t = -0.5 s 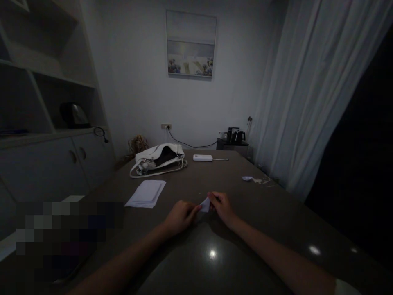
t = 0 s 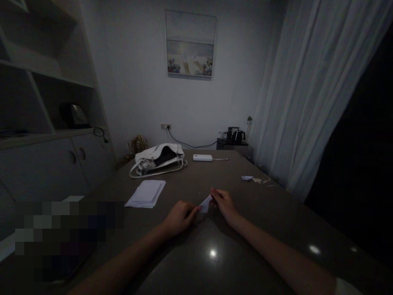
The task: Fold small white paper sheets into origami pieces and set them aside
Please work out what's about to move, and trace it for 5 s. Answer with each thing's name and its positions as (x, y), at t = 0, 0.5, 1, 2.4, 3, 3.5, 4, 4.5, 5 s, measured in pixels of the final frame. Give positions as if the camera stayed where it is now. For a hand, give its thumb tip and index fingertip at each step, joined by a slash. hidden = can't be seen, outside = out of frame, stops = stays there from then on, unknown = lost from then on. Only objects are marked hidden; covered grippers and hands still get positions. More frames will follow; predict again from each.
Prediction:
small folded white paper: (205, 206) (202, 196) (201, 202) (201, 202) (200, 202) (203, 205) (203, 207) (205, 210) (199, 200)
left hand: (201, 207)/(195, 222) (197, 202)/(199, 206) (201, 208)/(204, 207) (201, 207)/(201, 206) (201, 207)/(201, 202) (199, 210)/(200, 200) (201, 213)/(202, 203) (202, 212)/(204, 207) (199, 202)/(198, 202)
right hand: (212, 188)/(209, 200) (202, 200)/(206, 204) (200, 205)/(202, 209) (201, 203)/(201, 206) (200, 204)/(201, 206) (203, 200)/(205, 196) (201, 205)/(209, 198) (204, 209)/(208, 199) (206, 196)/(206, 194)

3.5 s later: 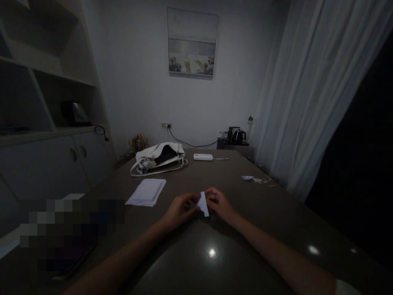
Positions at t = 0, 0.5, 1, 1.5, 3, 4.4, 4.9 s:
left hand: (200, 209)/(201, 200) (201, 212)/(202, 203) (203, 211)/(204, 206) (199, 201)/(199, 201) (202, 208)/(198, 211) (201, 209)/(201, 210) (201, 201)/(199, 203)
right hand: (203, 200)/(205, 196) (202, 204)/(209, 198) (205, 208)/(208, 198) (206, 195)/(207, 193) (204, 200)/(204, 202) (204, 205)/(204, 207) (202, 200)/(200, 204)

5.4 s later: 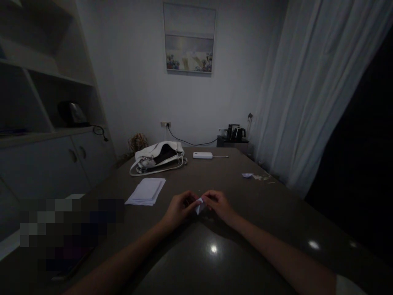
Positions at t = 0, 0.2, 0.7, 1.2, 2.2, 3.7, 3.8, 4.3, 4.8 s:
right hand: (202, 197)/(202, 201) (202, 197)/(202, 202) (202, 197)/(202, 199) (207, 193)/(208, 193) (199, 205)/(199, 202) (201, 205)/(199, 207) (201, 205)/(199, 207) (202, 198)/(201, 194) (200, 199)/(199, 199)

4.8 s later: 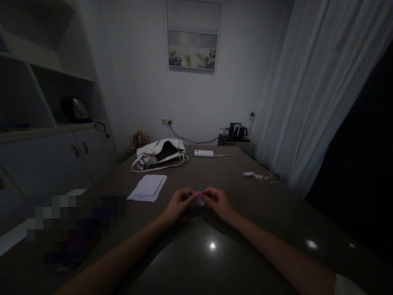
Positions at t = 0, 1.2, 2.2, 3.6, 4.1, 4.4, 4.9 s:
left hand: (200, 195)/(200, 199) (201, 196)/(199, 202) (199, 195)/(195, 201) (202, 202)/(197, 205) (203, 203)/(201, 206) (201, 197)/(196, 202) (200, 195)/(197, 198)
right hand: (202, 196)/(201, 196) (202, 195)/(205, 199) (200, 201)/(199, 204) (209, 186)/(207, 193) (203, 196)/(206, 200) (200, 202)/(201, 201) (200, 200)/(203, 202)

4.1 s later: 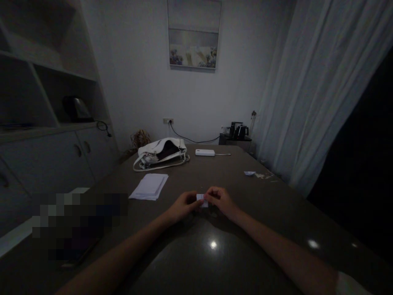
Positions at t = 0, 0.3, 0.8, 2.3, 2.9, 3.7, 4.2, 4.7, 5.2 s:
left hand: (204, 201)/(202, 204) (202, 196)/(197, 200) (201, 194)/(198, 196) (200, 194)/(196, 201) (198, 192)/(196, 198) (201, 196)/(199, 194) (200, 194)/(198, 196) (202, 197)/(203, 192) (201, 196)/(203, 191)
right hand: (204, 195)/(207, 198) (201, 201)/(202, 200) (202, 198)/(204, 201) (203, 195)/(202, 200) (201, 200)/(200, 204) (205, 192)/(203, 192) (204, 194)/(203, 193) stops

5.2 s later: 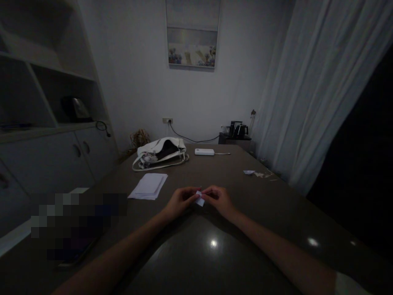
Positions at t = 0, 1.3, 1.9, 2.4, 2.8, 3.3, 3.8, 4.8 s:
left hand: (200, 195)/(203, 191) (201, 199)/(202, 191) (199, 193)/(197, 199) (200, 194)/(197, 200) (200, 194)/(197, 200) (200, 193)/(199, 202) stops

